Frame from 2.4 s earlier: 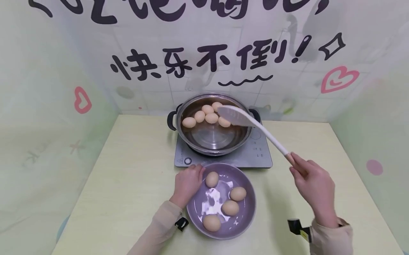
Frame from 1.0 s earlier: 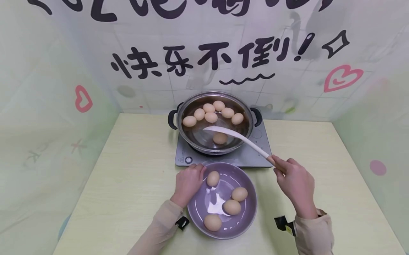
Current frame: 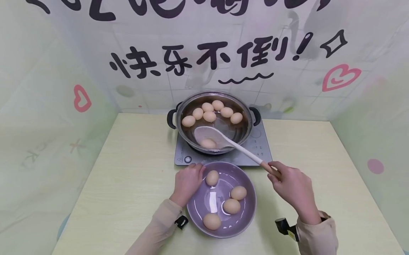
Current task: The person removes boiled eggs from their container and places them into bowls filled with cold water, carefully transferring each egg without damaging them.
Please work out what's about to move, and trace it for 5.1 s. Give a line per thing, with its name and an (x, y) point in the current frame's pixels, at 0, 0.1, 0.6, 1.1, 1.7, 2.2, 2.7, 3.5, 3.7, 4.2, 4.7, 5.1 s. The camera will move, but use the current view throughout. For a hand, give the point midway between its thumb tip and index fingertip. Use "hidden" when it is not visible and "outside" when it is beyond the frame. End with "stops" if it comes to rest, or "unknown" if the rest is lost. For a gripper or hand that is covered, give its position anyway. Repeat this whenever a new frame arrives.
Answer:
white slotted spoon with wooden handle: (233, 144) (232, 143) (232, 145) (232, 143) (250, 152) (265, 170) (265, 188) (257, 192) (256, 193) (254, 191) (255, 187) (256, 160)
brown egg: (208, 144) (207, 143) (204, 140) (206, 139) (223, 143) (235, 160) (233, 179) (224, 192) (223, 195) (223, 209) (226, 218) (226, 218)
right hand: (262, 169) (262, 171) (261, 168) (263, 168) (283, 176) (304, 199) (306, 214) (296, 213) (294, 213) (294, 209) (297, 206) (298, 186)

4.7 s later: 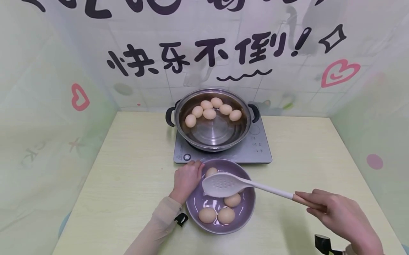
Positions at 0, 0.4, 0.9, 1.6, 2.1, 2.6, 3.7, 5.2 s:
white slotted spoon with wooden handle: (254, 184) (255, 157) (237, 121) (221, 121) (216, 128) (218, 137) (223, 140) (260, 185)
brown egg: (190, 121) (190, 121) (190, 121) (186, 124) (191, 134) (195, 137) (202, 134) (232, 180)
right hand: (296, 203) (297, 182) (263, 147) (242, 142) (241, 150) (245, 158) (253, 166) (304, 214)

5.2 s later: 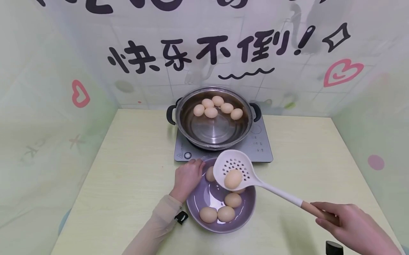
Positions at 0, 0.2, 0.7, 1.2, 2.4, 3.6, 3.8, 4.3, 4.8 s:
white slotted spoon with wooden handle: (261, 184) (258, 189) (254, 189) (253, 188) (258, 118) (234, 118) (230, 119) (224, 121) (217, 126)
brown egg: (233, 179) (228, 186) (224, 189) (217, 193) (222, 191) stops
brown egg: (211, 112) (211, 112) (211, 112) (211, 112) (211, 112) (197, 120) (192, 122) (187, 122) (191, 130)
brown egg: (199, 110) (199, 110) (199, 110) (199, 110) (199, 110) (191, 111) stops
right hand: (306, 214) (302, 218) (295, 214) (295, 211) (289, 151) (260, 141) (256, 141) (248, 141) (245, 148)

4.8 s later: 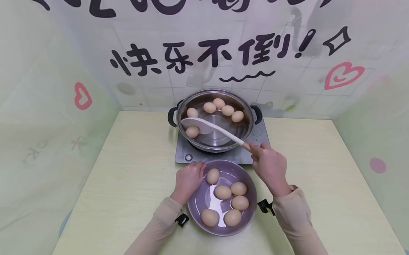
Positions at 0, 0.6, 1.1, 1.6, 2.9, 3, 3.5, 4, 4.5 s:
white slotted spoon with wooden handle: (218, 128) (223, 139) (228, 141) (230, 142) (261, 172) (261, 178) (255, 190) (255, 186) (257, 173)
brown egg: (192, 132) (204, 141) (206, 140) (207, 139) (233, 168) (234, 174) (229, 194) (220, 206) (222, 201)
right hand: (246, 150) (251, 162) (256, 161) (258, 160) (308, 199) (309, 204) (297, 214) (298, 211) (299, 201)

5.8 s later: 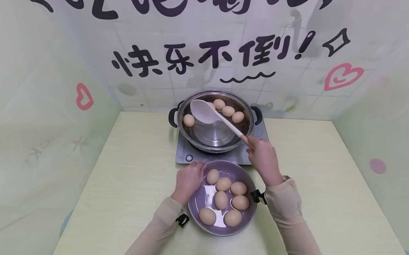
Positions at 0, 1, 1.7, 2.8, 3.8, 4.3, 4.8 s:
white slotted spoon with wooden handle: (223, 120) (219, 137) (223, 140) (258, 149) (261, 195) stops
brown egg: (189, 120) (197, 136) (201, 135) (231, 141) (229, 192) (226, 201) (219, 221)
right hand: (242, 146) (245, 166) (253, 167) (292, 183) (307, 226) stops

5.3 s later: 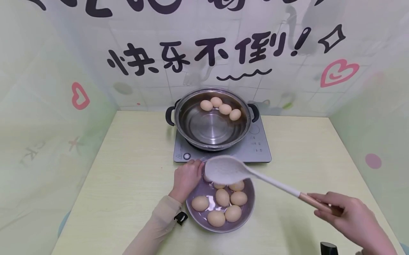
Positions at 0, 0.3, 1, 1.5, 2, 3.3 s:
white slotted spoon with wooden handle: (258, 175) (263, 132) (254, 112) (253, 126) (243, 135) (229, 138)
brown egg: (235, 115) (235, 115) (235, 117) (235, 132) (221, 141) (199, 137)
right hand: (305, 203) (303, 168) (283, 122) (289, 137) (281, 145) (261, 158)

